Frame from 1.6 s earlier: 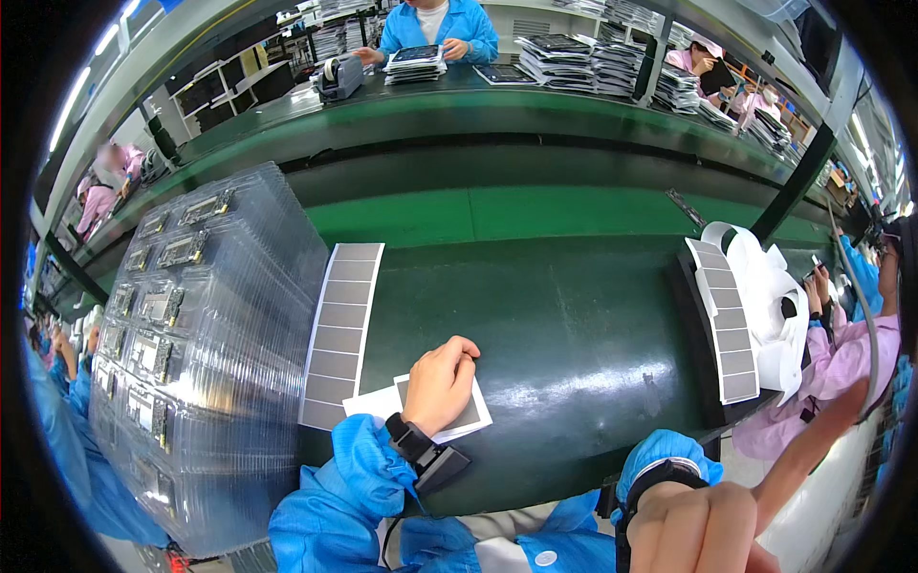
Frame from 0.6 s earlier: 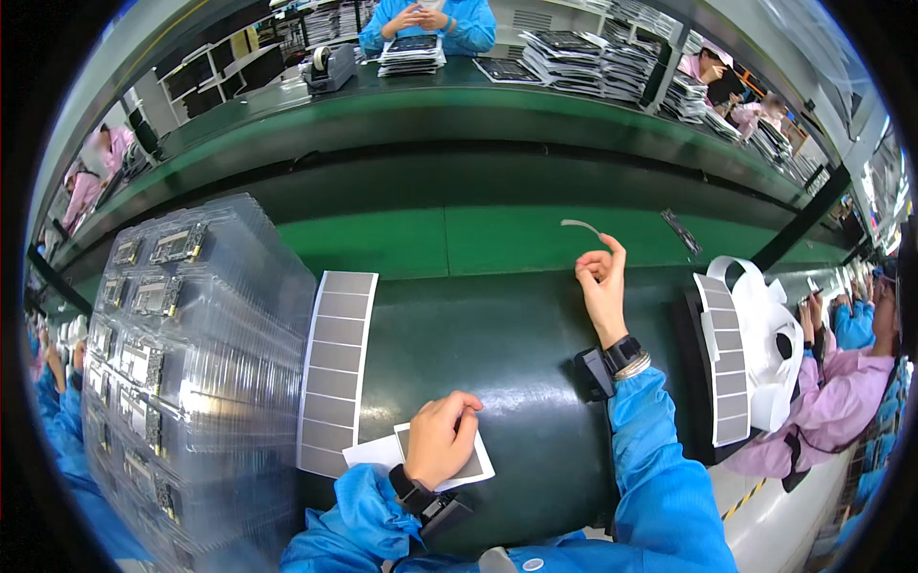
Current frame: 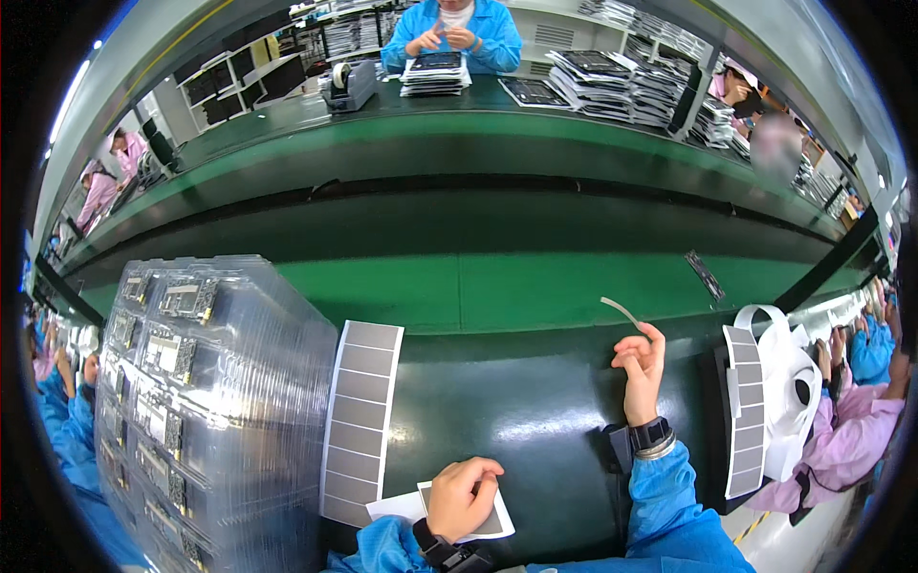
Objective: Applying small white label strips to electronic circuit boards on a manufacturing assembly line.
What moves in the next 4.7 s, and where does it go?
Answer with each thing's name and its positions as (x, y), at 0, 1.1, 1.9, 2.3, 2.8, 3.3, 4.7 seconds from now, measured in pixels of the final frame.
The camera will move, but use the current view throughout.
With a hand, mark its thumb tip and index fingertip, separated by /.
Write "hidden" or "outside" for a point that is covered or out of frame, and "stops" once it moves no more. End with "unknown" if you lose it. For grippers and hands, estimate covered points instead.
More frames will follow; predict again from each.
dark circuit board with metal shields: (704, 276) (704, 276) (674, 262) (635, 264) (542, 435) (542, 469) (542, 485)
thin gray adhesive strip: (620, 308) (610, 295) (692, 237) (676, 220) (534, 389) (531, 430) (545, 467)
left hand: (492, 473)/(499, 470) (471, 465)/(481, 464) (477, 468)/(485, 464) (489, 464)/(496, 462) (491, 462)/(496, 455) (511, 470)/(512, 449) (512, 480)/(511, 460)
right hand: (624, 350)/(640, 321) (603, 336)/(629, 308) (668, 271)/(703, 245) (624, 276)/(676, 245) (560, 430)/(552, 398) (543, 485)/(558, 429) (569, 474)/(577, 471)

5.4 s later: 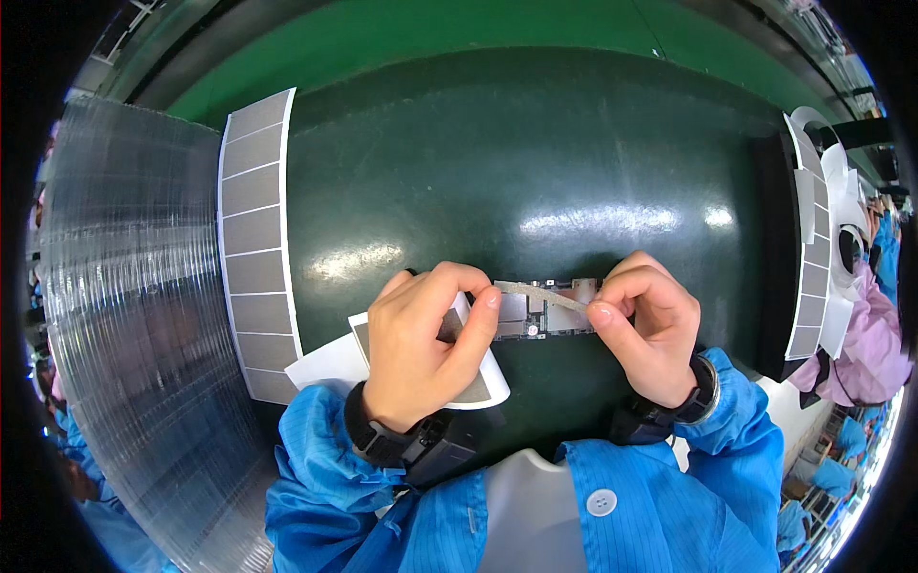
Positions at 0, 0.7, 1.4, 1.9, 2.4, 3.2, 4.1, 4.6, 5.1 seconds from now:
thin gray adhesive strip: (542, 292) (549, 287) (544, 278) (548, 276) (554, 274) (583, 287) (577, 312) (577, 337) (561, 341)
right hand: (583, 312)/(595, 304) (575, 316)/(596, 311) (567, 299)/(595, 314) (567, 298)/(594, 312) (568, 298)/(594, 312) (566, 296)/(602, 303) (581, 288)/(588, 288) (556, 313)/(573, 261) (558, 280)/(575, 259)

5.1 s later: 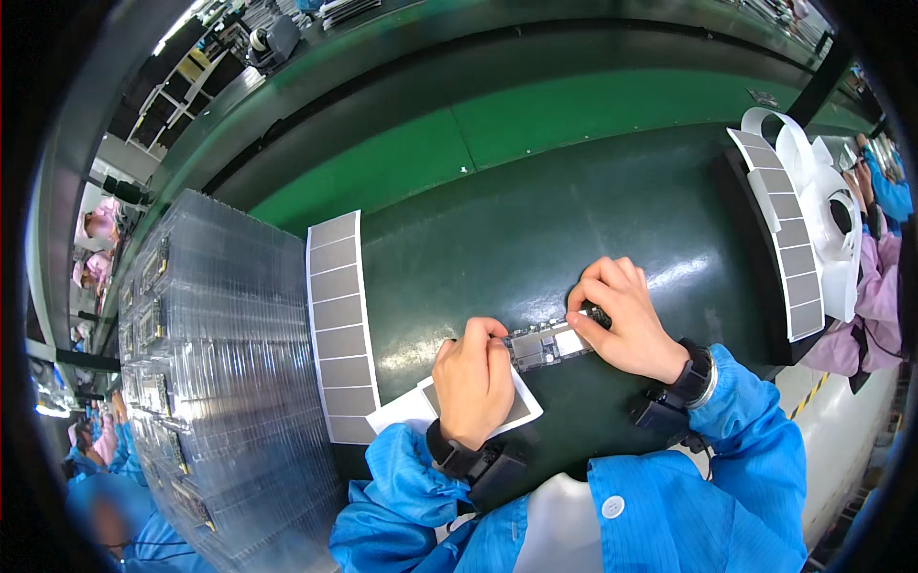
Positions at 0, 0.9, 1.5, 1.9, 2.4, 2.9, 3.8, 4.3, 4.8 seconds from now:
dark circuit board with metal shields: (554, 341) (535, 229) (513, 127) (417, 158) stops
thin gray adhesive strip: (544, 335) (528, 222) (507, 125) (413, 154) stops
thin gray adhesive strip: hidden hidden hidden hidden hidden hidden (509, 291) (516, 273) (536, 208)
white backing sheet with gray strips: (453, 405) (453, 405) (453, 405) (453, 405) (450, 409) (449, 405) (443, 404) (443, 400) (466, 337)
left hand: (493, 340)/(500, 332) (485, 335)/(490, 323) (480, 329)/(484, 311) (457, 315)/(464, 297) (475, 325)/(481, 304) (493, 335)/(497, 313) (479, 320)/(478, 302) (499, 318)/(500, 299) (491, 255)/(477, 234)
right hand: (570, 327)/(579, 309) (557, 248)/(554, 207) (531, 145)/(537, 117) (517, 358)/(507, 319) (512, 372)/(496, 344) (520, 365)/(507, 346) (527, 389)/(543, 314) (528, 372)/(535, 314) (523, 294)/(543, 234)

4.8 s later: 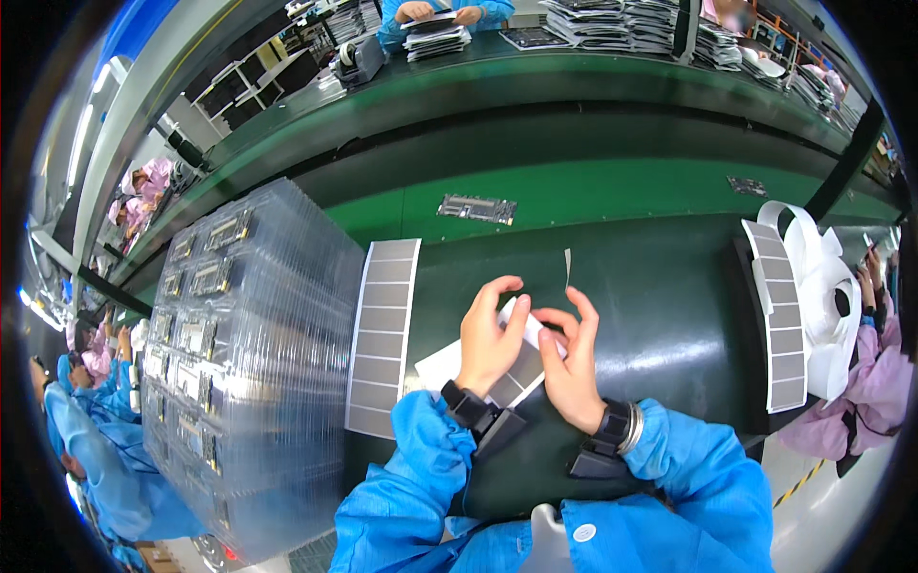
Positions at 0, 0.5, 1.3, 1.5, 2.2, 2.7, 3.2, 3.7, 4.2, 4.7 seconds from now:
dark circuit board with metal shields: (746, 185) (746, 185) (746, 185) (746, 185) (746, 185) (731, 186) (612, 243) (569, 372) (561, 375) (561, 375)
thin gray adhesive strip: (568, 266) (564, 299) (546, 290) (533, 290) (698, 157) (684, 183) (666, 213) (628, 305) (568, 345) (565, 349)
white backing sheet with gray strips: (491, 360) (493, 366) (474, 377) (456, 384) (456, 387) (451, 391) (450, 393) (443, 405) stops
left hand: (524, 297)/(517, 278) (550, 349)/(550, 323) (526, 320)/(520, 296) (519, 314)/(511, 291) (510, 309)/(512, 309) (518, 311)/(518, 311) (518, 309)/(512, 305) (516, 330)/(520, 328) (527, 345)/(537, 337) (534, 348)/(529, 349)
right hand: (544, 334)/(570, 288) (557, 369)/(580, 326) (547, 355)/(565, 309) (523, 374)/(548, 311) (662, 194)/(700, 164) (703, 176)/(722, 150) (660, 246)/(678, 226) (621, 352)/(645, 319) (606, 348)/(612, 339) (593, 351)/(599, 343)

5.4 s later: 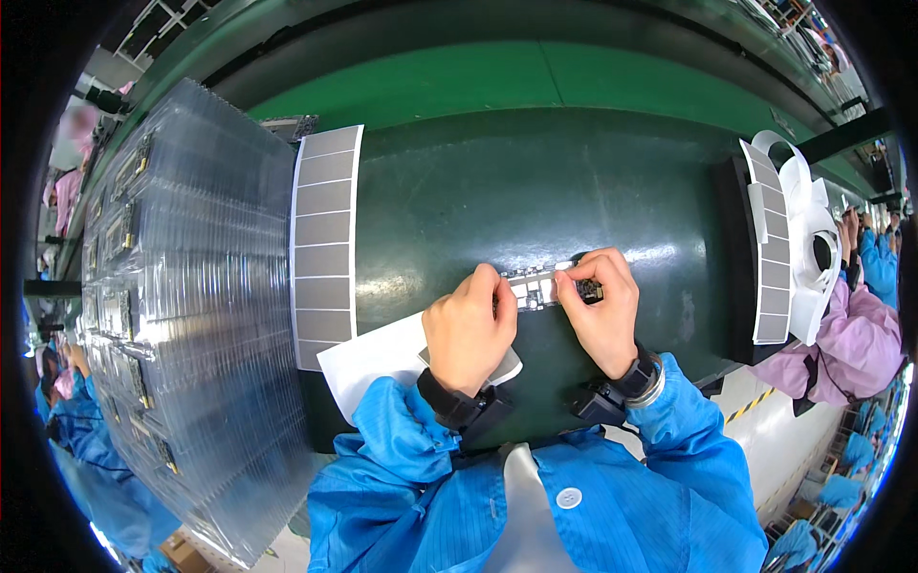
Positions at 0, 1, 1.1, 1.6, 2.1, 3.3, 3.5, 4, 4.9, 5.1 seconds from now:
dark circuit board with metal shields: (542, 289) (544, 286) (544, 285) (549, 286) (540, 291) (553, 295) (557, 298) (561, 101) (558, 66) (558, 66)
thin gray adhesive strip: (534, 278) (539, 269) (540, 269) (554, 275) (549, 284) (559, 291) (562, 296) (559, 93) (553, 61) (553, 61)
white backing sheet with gray strips: (413, 364) (413, 364) (413, 364) (413, 364) (413, 364) (413, 364) (413, 364) (413, 364) (412, 342) (432, 325)
left hand: (506, 281)/(493, 293) (506, 285)/(498, 297) (505, 285)/(496, 297) (503, 282)/(492, 294) (470, 271)/(462, 273) (490, 276)/(480, 278) (477, 267)/(472, 262) (482, 267)/(477, 258) (491, 235)/(488, 234) (493, 214)/(499, 209)
right hand: (561, 277)/(575, 277) (561, 280)/(574, 280) (560, 280)/(574, 280) (560, 278)/(573, 278) (558, 275)/(574, 271) (564, 273)/(575, 255) (545, 298)/(548, 243) (550, 121)/(569, 80) (504, 280)/(509, 251) (500, 286)/(503, 259)

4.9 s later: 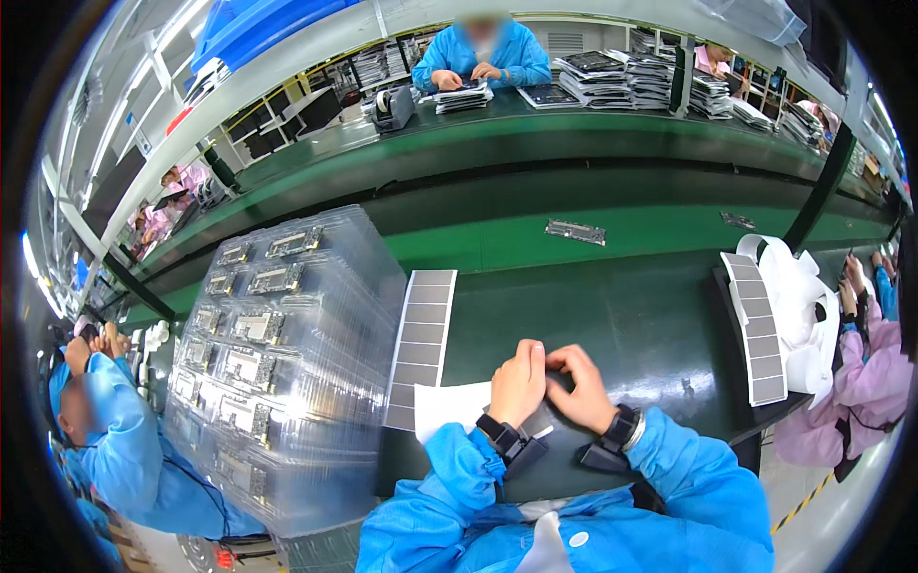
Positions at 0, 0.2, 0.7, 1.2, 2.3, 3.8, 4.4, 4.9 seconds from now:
dark circuit board with metal shields: (737, 219) (737, 219) (737, 219) (737, 219) (737, 219) (701, 224) (624, 245) (584, 351)
thin gray adhesive strip: hidden hidden hidden hidden hidden (710, 199) (703, 237) (645, 318)
white backing sheet with gray strips: (479, 410) (495, 398) (493, 399) (492, 391) (491, 399) stops
left hand: (539, 346)/(537, 349) (540, 331)/(545, 331) (533, 339)/(536, 331) (527, 331)/(531, 328) (539, 339)/(542, 336) (547, 348)/(547, 359) (548, 343)/(546, 350) (554, 357)/(542, 343)
right hand: (547, 379)/(551, 358) (544, 383)/(547, 364) (543, 373)/(539, 355) (533, 364)/(533, 352) (542, 374)/(544, 364) (682, 228)/(708, 195) (664, 248)/(691, 234) (631, 354)/(658, 326)

